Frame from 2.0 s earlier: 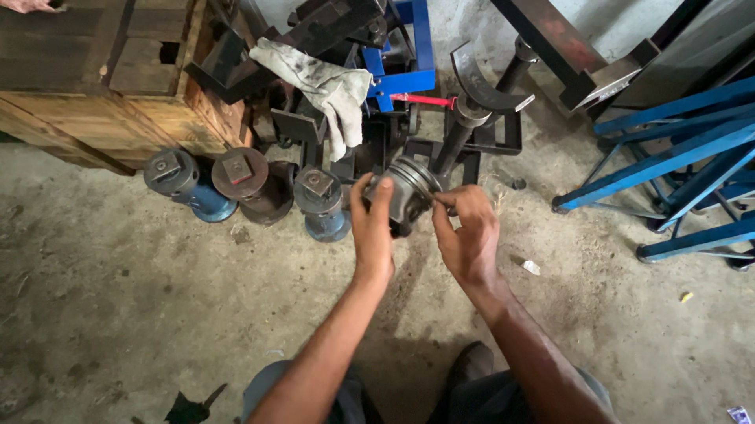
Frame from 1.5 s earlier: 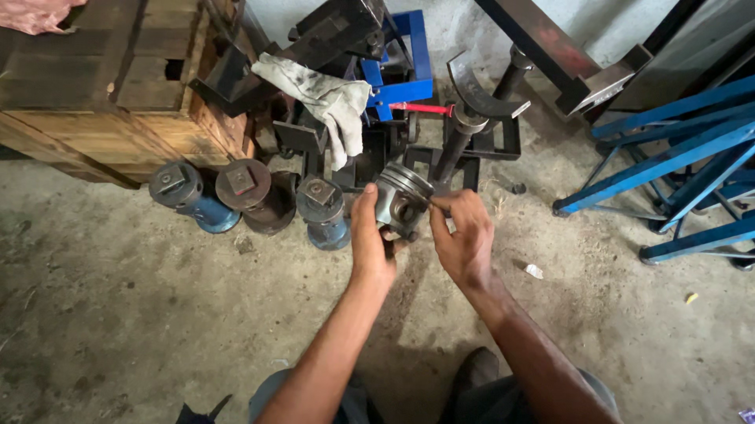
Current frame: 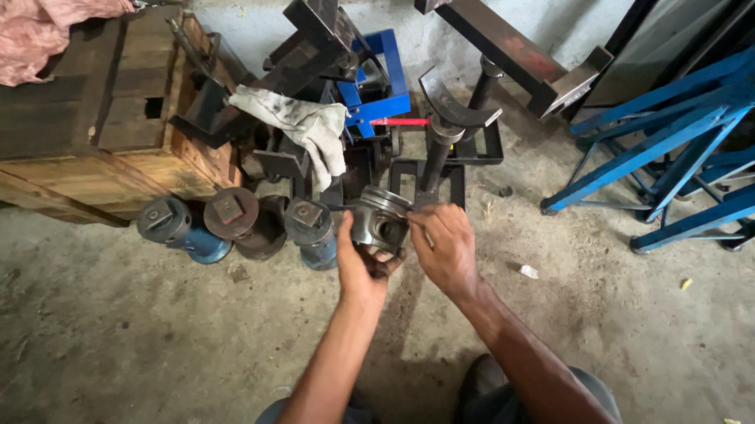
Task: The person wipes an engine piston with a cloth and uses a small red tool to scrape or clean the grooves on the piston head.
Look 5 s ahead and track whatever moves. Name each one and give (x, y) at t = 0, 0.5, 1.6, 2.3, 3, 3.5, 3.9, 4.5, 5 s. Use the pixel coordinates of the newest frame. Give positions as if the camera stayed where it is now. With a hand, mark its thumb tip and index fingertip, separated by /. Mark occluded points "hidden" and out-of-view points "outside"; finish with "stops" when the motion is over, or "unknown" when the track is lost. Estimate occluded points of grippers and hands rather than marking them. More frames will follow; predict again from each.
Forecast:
metal engine piston: (381, 220) (365, 214) (361, 213) (354, 219) (369, 231) (365, 228) (377, 229) (377, 228) (386, 227)
small red folded sandpaper strip: (412, 217) (444, 204) (398, 228) (394, 232) (407, 231) (403, 238) (416, 231) (416, 233) (429, 232)
left hand: (344, 213)/(374, 216) (327, 216)/(369, 203) (341, 210)/(367, 196) (333, 205)/(360, 194) (341, 212)/(361, 202) (344, 212)/(365, 203) (338, 218)/(362, 203) (339, 220)/(362, 207) (348, 214)/(369, 206)
right hand: (414, 223)/(413, 218) (444, 202)/(443, 198) (404, 221)/(400, 216) (399, 221)/(394, 222) (415, 222)/(405, 222) (408, 225)/(403, 229) (417, 216)/(412, 220) (419, 215)/(412, 221) (430, 213)/(424, 220)

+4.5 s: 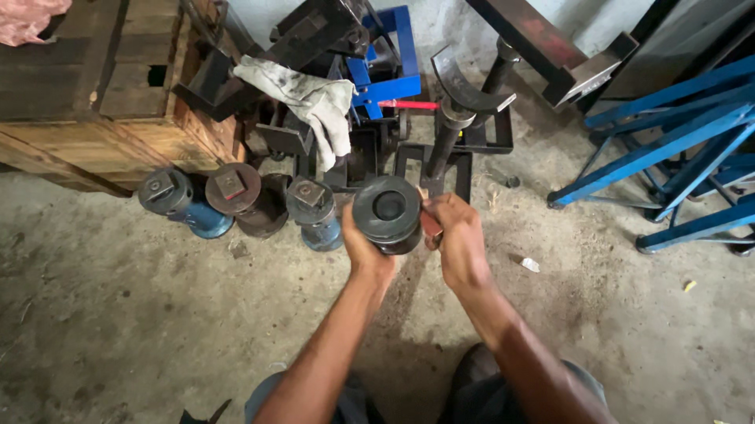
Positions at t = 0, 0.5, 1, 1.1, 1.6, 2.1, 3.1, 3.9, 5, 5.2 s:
metal engine piston: (388, 213) (398, 213) (401, 219) (399, 220) (404, 225) (379, 208) (356, 203) (370, 207) (400, 212) (405, 213)
small red folded sandpaper strip: (429, 221) (442, 221) (444, 220) (442, 224) (449, 223) (418, 233) (464, 200) (442, 195) (428, 196) (436, 193)
left hand: (350, 203)/(374, 191) (359, 197)/(381, 190) (366, 190)/(390, 189) (364, 186)/(393, 186) (371, 185)/(402, 193) (325, 193)/(349, 184) (320, 195)/(338, 176) (332, 202)/(353, 184) (362, 193)/(411, 197) (362, 181)/(415, 195)
right hand: (433, 203)/(426, 208) (445, 202)/(438, 208) (444, 199)/(436, 205) (442, 203)/(435, 208) (445, 202)/(440, 211) (424, 219)/(418, 222) (469, 182)/(450, 186) (449, 196)/(438, 191) (435, 201)/(430, 194) (440, 200)/(437, 191)

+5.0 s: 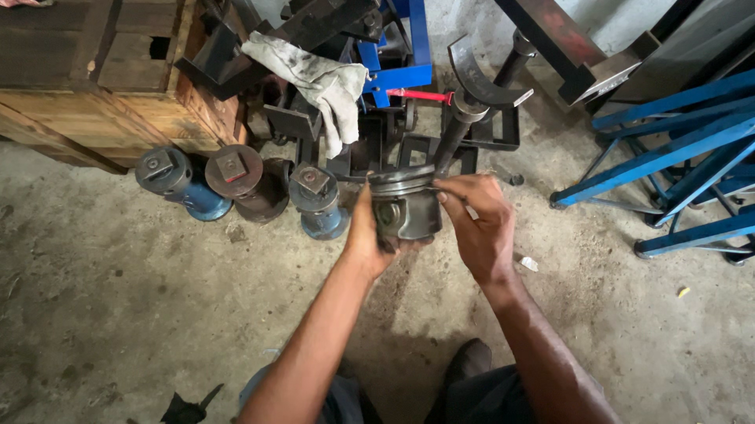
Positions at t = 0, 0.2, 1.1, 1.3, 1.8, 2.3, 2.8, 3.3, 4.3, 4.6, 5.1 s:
metal engine piston: (405, 203) (410, 205) (432, 196) (431, 199) (432, 210) (436, 238) (430, 259) (410, 256) (409, 237) stops
small red folded sandpaper strip: (436, 188) (445, 186) (471, 184) (468, 187) (458, 201) (469, 237) (469, 257) (455, 233) (432, 240) (433, 229) (452, 229)
left hand: (366, 181)/(416, 187) (368, 169)/(421, 186) (424, 198)/(434, 203) (427, 206)/(431, 198) (449, 220)/(428, 202) (435, 243)/(428, 224) (412, 260)/(418, 245) (394, 272)/(393, 218) (411, 250)/(381, 208) (405, 235)/(391, 207) (406, 246)/(391, 208)
right hand: (443, 194)/(438, 186) (450, 193)/(447, 183) (473, 188)/(479, 179) (470, 194)/(470, 181) (468, 201)/(462, 198) (475, 245)/(473, 235) (469, 256)/(474, 253) (457, 232)/(460, 223) (452, 239)/(444, 237) (445, 225)/(443, 222) (459, 231)/(462, 225)

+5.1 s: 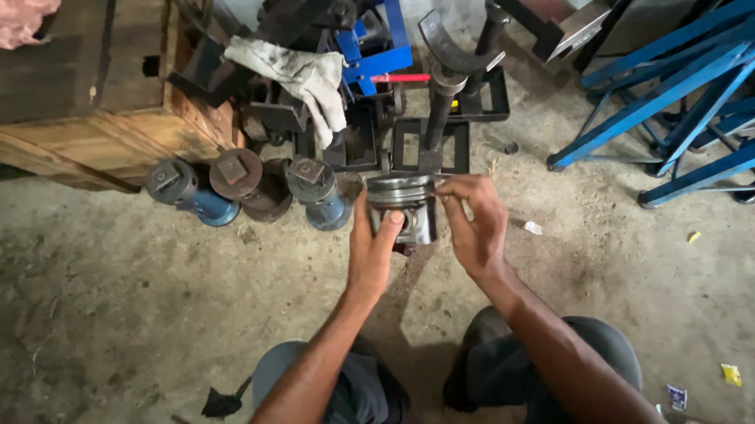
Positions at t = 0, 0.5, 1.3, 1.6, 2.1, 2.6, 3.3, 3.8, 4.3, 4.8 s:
metal engine piston: (401, 208) (410, 252) outside outside outside outside outside outside outside outside
small red folded sandpaper strip: (436, 193) (442, 246) outside outside outside outside outside outside outside outside
left hand: (395, 214)/(380, 185) (393, 266)/(392, 231) outside/(447, 408) outside outside outside outside outside outside outside
right hand: (444, 195)/(444, 189) (455, 242)/(453, 242) outside outside outside outside outside outside outside outside

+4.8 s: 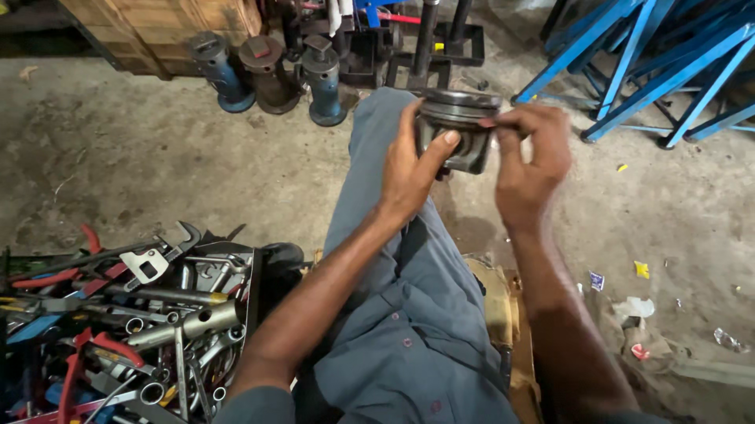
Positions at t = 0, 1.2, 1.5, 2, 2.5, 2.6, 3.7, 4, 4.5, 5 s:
metal engine piston: (457, 131) (505, 151) (503, 153) (493, 152) (499, 145) (499, 149) (486, 154) (485, 142) (481, 151) (494, 154)
small red folded sandpaper strip: (486, 122) (543, 144) (541, 145) (523, 140) (535, 143) (546, 143) (543, 149) (521, 147) (516, 151) (522, 161)
left hand: (450, 132)/(429, 98) (486, 143)/(500, 141) (483, 145)/(495, 144) (479, 146)/(485, 138) (486, 148)/(479, 122) (480, 141)/(492, 117) (459, 151)/(457, 115) (477, 154)/(456, 103) (472, 161)/(455, 115) (483, 163)/(465, 117)
right hand: (505, 124)/(505, 123) (544, 150)/(547, 144) (544, 151)/(547, 145) (532, 153)/(533, 146) (549, 152)/(553, 148) (551, 151)/(553, 147) (546, 150)/(550, 146) (541, 149)/(546, 146) (539, 154)/(541, 152) (547, 157)/(553, 156)

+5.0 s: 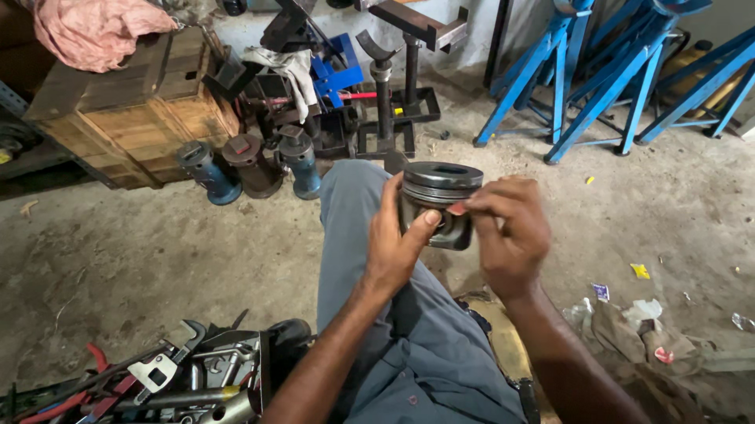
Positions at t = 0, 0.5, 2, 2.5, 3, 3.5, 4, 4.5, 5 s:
metal engine piston: (439, 205) (419, 210) (418, 211) (423, 211) (418, 208) (427, 174) (429, 174) (416, 174) (417, 176)
small red folded sandpaper strip: (458, 208) (493, 199) (450, 204) (463, 203) (451, 199) (439, 177) (455, 174) (450, 167) (442, 169)
left hand: (429, 215)/(409, 178) (376, 213)/(406, 202) (407, 224)/(406, 183) (415, 225)/(408, 178) (414, 220)/(406, 182) (430, 183)/(416, 150) (430, 182)/(418, 152) (397, 174)/(412, 154) (402, 177)/(411, 155)
right hand: (477, 201)/(480, 201) (502, 193)/(506, 184) (464, 203)/(465, 199) (472, 199)/(473, 196) (463, 198)/(463, 192) (454, 178)/(454, 175) (459, 175)/(462, 173) (457, 168)/(457, 166) (450, 168)/(450, 164)

